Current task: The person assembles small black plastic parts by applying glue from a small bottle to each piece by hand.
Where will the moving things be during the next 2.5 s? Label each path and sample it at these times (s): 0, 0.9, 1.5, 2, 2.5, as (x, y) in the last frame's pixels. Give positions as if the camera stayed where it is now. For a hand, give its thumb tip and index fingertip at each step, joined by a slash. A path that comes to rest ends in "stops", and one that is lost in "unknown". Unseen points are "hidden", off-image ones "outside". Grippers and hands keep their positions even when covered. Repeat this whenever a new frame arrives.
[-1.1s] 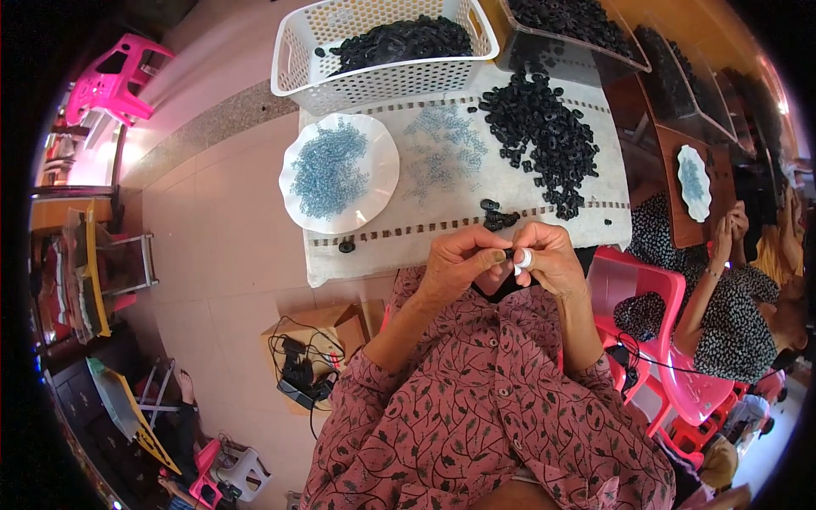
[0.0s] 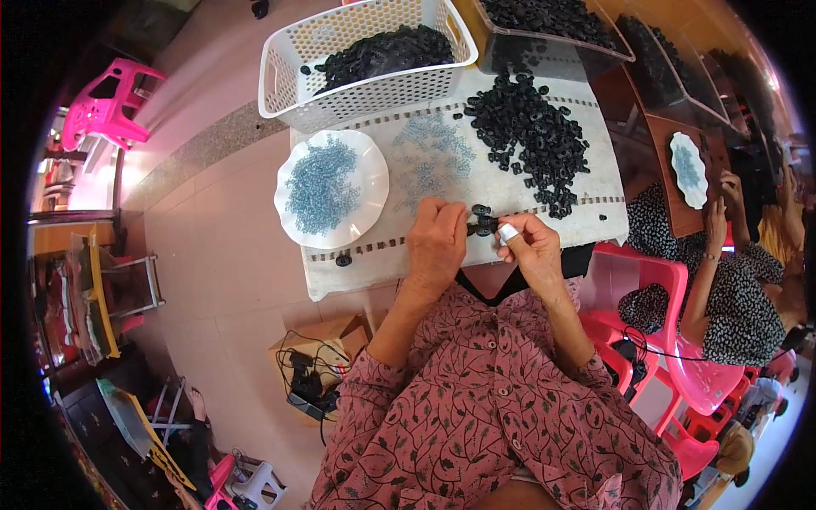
small black plastic part: hidden hidden (505, 164) (508, 196) (501, 211)
left hand: (465, 215)/(464, 210) (457, 202)/(456, 196) (458, 204)/(461, 195) (479, 205)/(484, 198) (482, 215)/(489, 207)
right hand: (505, 228)/(500, 224) (520, 172)/(509, 151) (522, 175)/(507, 159) (516, 197)/(513, 189) (510, 213)/(509, 204)

